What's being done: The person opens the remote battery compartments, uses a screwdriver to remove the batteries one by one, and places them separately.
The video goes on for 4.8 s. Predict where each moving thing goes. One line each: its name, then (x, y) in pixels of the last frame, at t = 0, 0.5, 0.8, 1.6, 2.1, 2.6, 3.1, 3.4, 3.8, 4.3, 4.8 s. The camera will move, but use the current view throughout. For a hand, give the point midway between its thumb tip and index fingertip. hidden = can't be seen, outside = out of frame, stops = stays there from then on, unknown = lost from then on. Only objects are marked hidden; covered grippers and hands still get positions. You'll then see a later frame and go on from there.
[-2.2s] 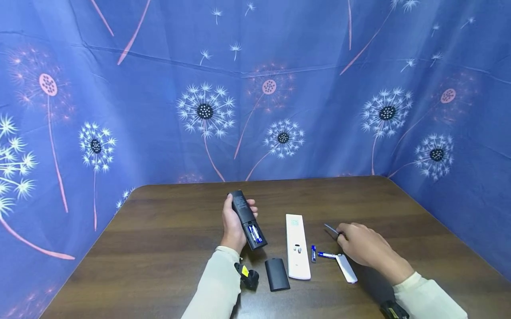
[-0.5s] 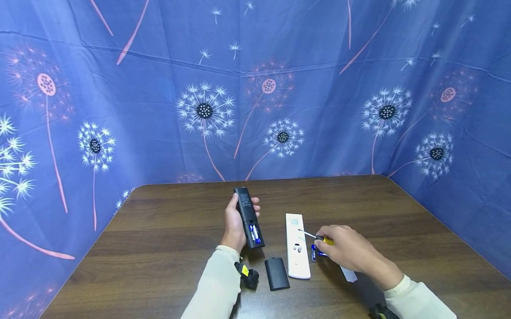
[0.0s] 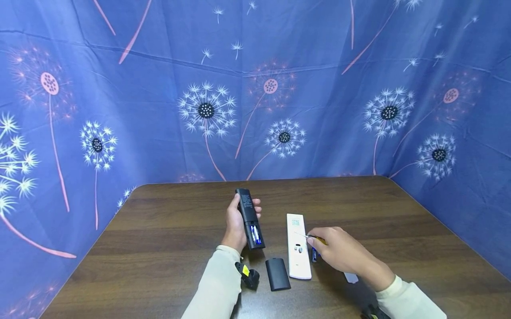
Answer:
screwdriver with yellow and black handle: (315, 238) (302, 244) (297, 246) (287, 246) stops
right hand: (313, 241) (301, 249) (296, 251) (284, 252) (281, 252) (281, 250) (282, 247) (283, 245) (282, 247) stops

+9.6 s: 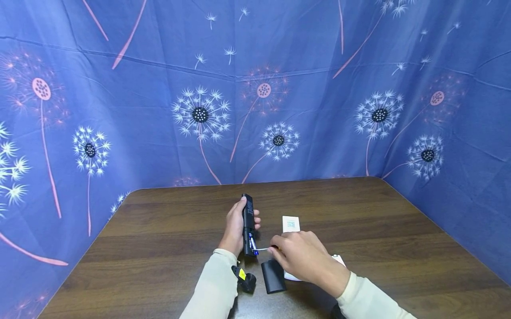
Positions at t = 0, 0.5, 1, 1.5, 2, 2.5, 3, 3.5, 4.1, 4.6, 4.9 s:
screwdriver with yellow and black handle: (277, 248) (277, 248) (275, 248) (276, 243) (277, 234) (277, 234) (275, 234) (274, 234) (273, 230) stops
blue and silver battery: (253, 246) (254, 248) (255, 267) stops
right hand: (275, 253) (275, 253) (276, 254) (275, 246) (276, 238) (275, 238) (274, 236) (272, 236) (272, 233) stops

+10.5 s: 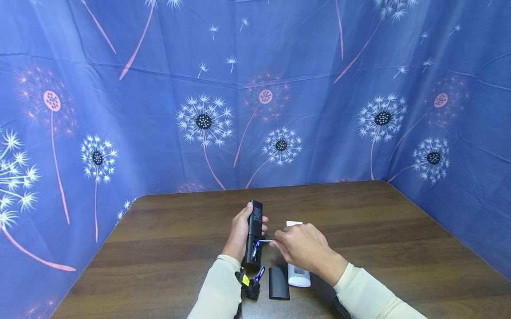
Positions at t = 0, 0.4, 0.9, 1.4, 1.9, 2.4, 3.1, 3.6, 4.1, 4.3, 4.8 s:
screwdriver with yellow and black handle: (280, 241) (281, 241) (283, 243) (284, 243) (285, 245) (286, 246) (287, 252) stops
blue and silver battery: (255, 249) (256, 249) (257, 250) (258, 249) (258, 250) (259, 250) (260, 253) (260, 252) (263, 260) (267, 267) (267, 267)
right hand: (280, 246) (282, 247) (284, 249) (285, 250) (288, 251) (289, 252) (290, 258) (289, 256) stops

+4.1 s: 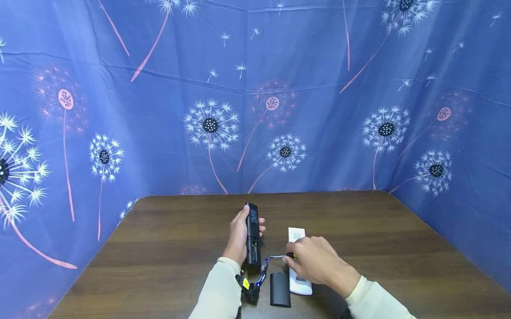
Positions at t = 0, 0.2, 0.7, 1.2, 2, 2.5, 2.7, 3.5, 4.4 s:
screwdriver with yellow and black handle: (291, 255) (292, 255) (291, 257) (291, 258) (292, 257) (295, 252) (297, 251) (313, 247) (327, 245)
right hand: (291, 261) (291, 261) (289, 262) (287, 265) (289, 263) (293, 257) (294, 256) (309, 251) (321, 248)

